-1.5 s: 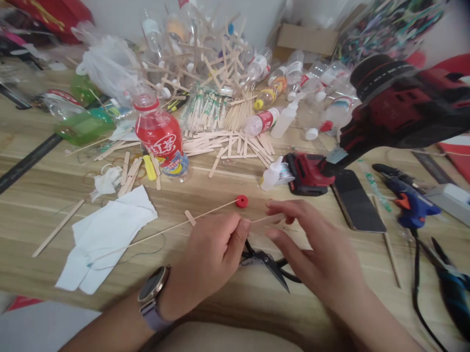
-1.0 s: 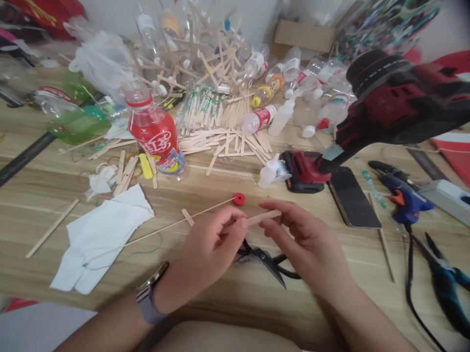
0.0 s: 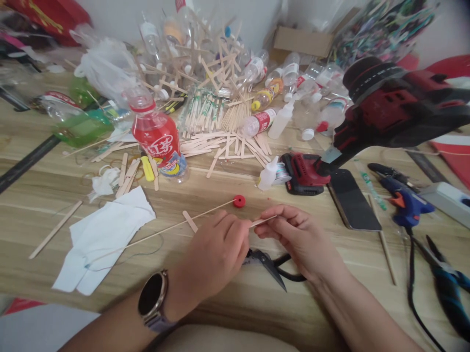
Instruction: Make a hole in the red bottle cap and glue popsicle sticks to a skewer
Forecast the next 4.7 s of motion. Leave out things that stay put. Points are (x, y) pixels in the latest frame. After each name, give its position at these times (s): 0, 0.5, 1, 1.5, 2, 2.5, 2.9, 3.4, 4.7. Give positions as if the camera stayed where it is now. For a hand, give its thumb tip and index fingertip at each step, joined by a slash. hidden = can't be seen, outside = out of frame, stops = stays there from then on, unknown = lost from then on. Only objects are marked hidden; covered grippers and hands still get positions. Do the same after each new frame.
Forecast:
wooden popsicle stick with hole: (253, 224) (250, 221) (264, 196) (266, 198) (260, 203) (259, 203) (259, 203) (254, 210) (241, 224)
thin bamboo skewer: (162, 231) (162, 231) (167, 229) (251, 215) (213, 273) (213, 270) (213, 270) (211, 273) (204, 275)
left hand: (244, 231)/(250, 231) (235, 231)/(241, 237) (213, 207)/(213, 213) (243, 223)/(254, 219) (251, 223)/(250, 205) (249, 219)/(248, 202) (248, 219)/(248, 202) (249, 217)/(251, 204) (242, 223)/(247, 225)
right hand: (262, 218)/(262, 217) (258, 218)/(256, 214) (273, 205)/(268, 202) (272, 207)/(271, 203) (270, 211)/(265, 209) (268, 212)/(264, 208) (270, 210)/(265, 208) (264, 217)/(261, 215) (264, 223)/(261, 229)

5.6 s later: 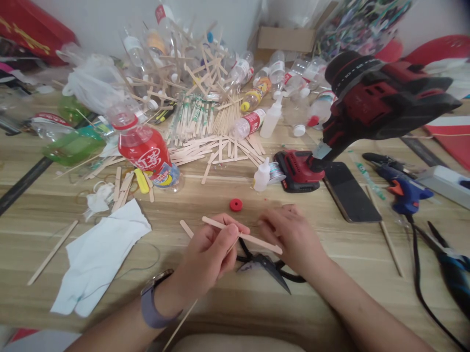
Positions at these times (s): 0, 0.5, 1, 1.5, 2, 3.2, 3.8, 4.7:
wooden popsicle stick with hole: (242, 236) (238, 229) (245, 220) (247, 224) (251, 230) (244, 252) (250, 256) (236, 259)
thin bamboo skewer: (202, 292) (198, 287) (207, 277) (242, 232) (207, 291) (241, 262) (247, 266) (229, 263)
left hand: (235, 221)/(244, 237) (236, 218)/(240, 232) (245, 230)/(244, 247) (241, 233)/(235, 254) (257, 240)/(244, 257) (232, 273)/(227, 297) (247, 262)/(242, 290) (229, 264)/(226, 288)
right hand: (264, 222)/(266, 234) (259, 228)/(252, 221) (258, 226)/(248, 230) (254, 238)/(252, 245) (265, 239)/(248, 229) (252, 275)/(239, 253) (252, 275)/(244, 250) (245, 271)/(220, 259)

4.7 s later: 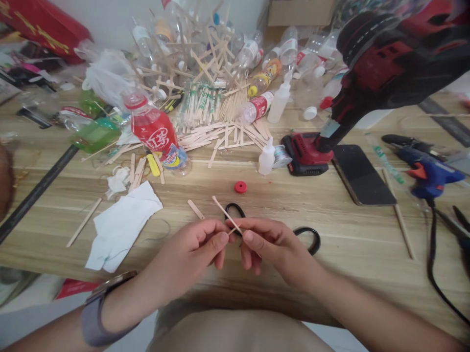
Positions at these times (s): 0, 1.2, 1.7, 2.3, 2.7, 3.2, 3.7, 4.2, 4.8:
wooden popsicle stick with hole: (237, 228) (232, 245) (231, 247) (230, 244) (234, 235) (238, 235) (252, 265) (236, 241) (233, 235)
thin bamboo skewer: (231, 232) (152, 264) (151, 263) (149, 262) (230, 238) (178, 302) (164, 314) (237, 239) hidden
left hand: (231, 232)/(228, 253) (218, 244)/(221, 258) (222, 244)/(220, 261) (220, 240)/(219, 256) (225, 239)/(222, 253) (240, 237)/(231, 258) (252, 258)/(242, 280) (235, 238)/(232, 260) (243, 240)/(235, 258)
right hand: (244, 235)/(223, 227) (235, 269)/(227, 223) (231, 269)/(223, 226) (232, 258)/(221, 222) (241, 245)/(221, 233) (248, 242)/(233, 234) (239, 236)/(243, 252) (230, 260)/(219, 232) (233, 247)/(213, 230)

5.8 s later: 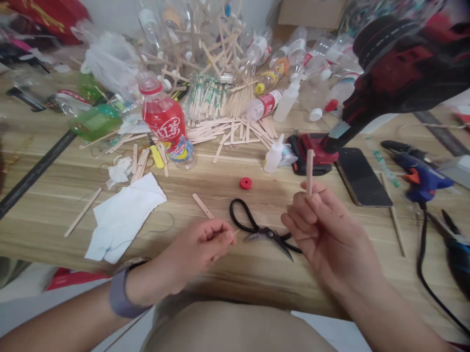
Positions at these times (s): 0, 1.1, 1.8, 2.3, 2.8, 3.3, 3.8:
wooden popsicle stick with hole: (309, 186) (238, 217) (247, 196) (240, 199) (248, 217) stops
thin bamboo skewer: (236, 232) (196, 250) (202, 236) (198, 237) (201, 250) (200, 252) (198, 255)
black-handled scissors: (269, 233) (269, 233) (269, 233) (281, 242) (285, 213) (277, 212) (276, 212)
left hand: (240, 229)/(232, 245) (238, 217)/(243, 222) (242, 198)/(237, 210) (235, 197)/(235, 209) (245, 218)/(244, 227) (245, 216)/(240, 229) (248, 217)/(244, 227)

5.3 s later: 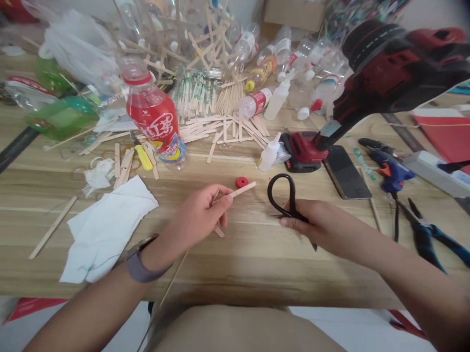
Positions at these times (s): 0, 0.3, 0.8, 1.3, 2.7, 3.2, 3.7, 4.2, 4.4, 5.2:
wooden popsicle stick with hole: (234, 194) (226, 191) (225, 191) (225, 191) (225, 191) (225, 191) (232, 190) (243, 189) (242, 190) (239, 192)
wooden popsicle stick with hole: (218, 231) (218, 231) (218, 231) hidden (239, 194) (238, 193) (227, 184) (243, 203) stops
thin bamboo skewer: (182, 261) (178, 250) (175, 248) (186, 262) (188, 261) (187, 260) (172, 254) (184, 263) stops
black-handled scissors: (295, 213) (281, 210) (298, 220) stops
left hand: (234, 197)/(234, 199) (223, 180)/(219, 183) (197, 176)/(201, 188) (230, 204)/(247, 218) (239, 203)/(244, 217) (235, 198)/(241, 211) (219, 189)/(228, 196) (235, 199)/(242, 217) stops
right hand: (279, 217)/(283, 222) (282, 210)/(284, 208) (220, 226)/(217, 230) unknown

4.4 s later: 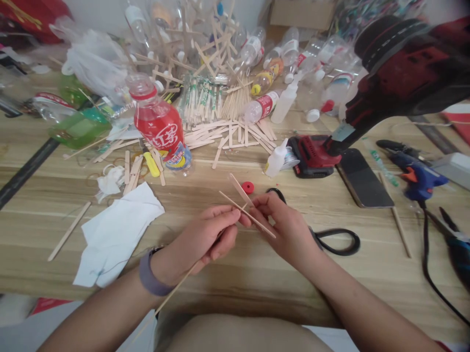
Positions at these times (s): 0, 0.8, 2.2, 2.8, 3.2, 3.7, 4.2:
wooden popsicle stick with hole: (248, 198) (243, 201) (236, 252) (237, 257) (242, 254) (249, 263) (251, 256)
wooden popsicle stick with hole: (248, 214) (248, 215) (240, 265) (241, 270) (246, 266) (257, 280) (254, 277)
thin bamboo skewer: (187, 275) (187, 275) outside outside hidden hidden hidden
left hand: (239, 208)/(247, 226) (240, 210)/(247, 227) (240, 253)/(234, 279) (245, 257)/(238, 283) (245, 255)/(233, 276) (252, 264)/(245, 289) (252, 266)/(252, 289)
right hand: (252, 210)/(252, 212) (252, 214)/(248, 215) (243, 263)/(247, 261) (246, 271)/(250, 264) (254, 261)/(244, 249) (255, 267)/(256, 266) (257, 270)/(253, 277)

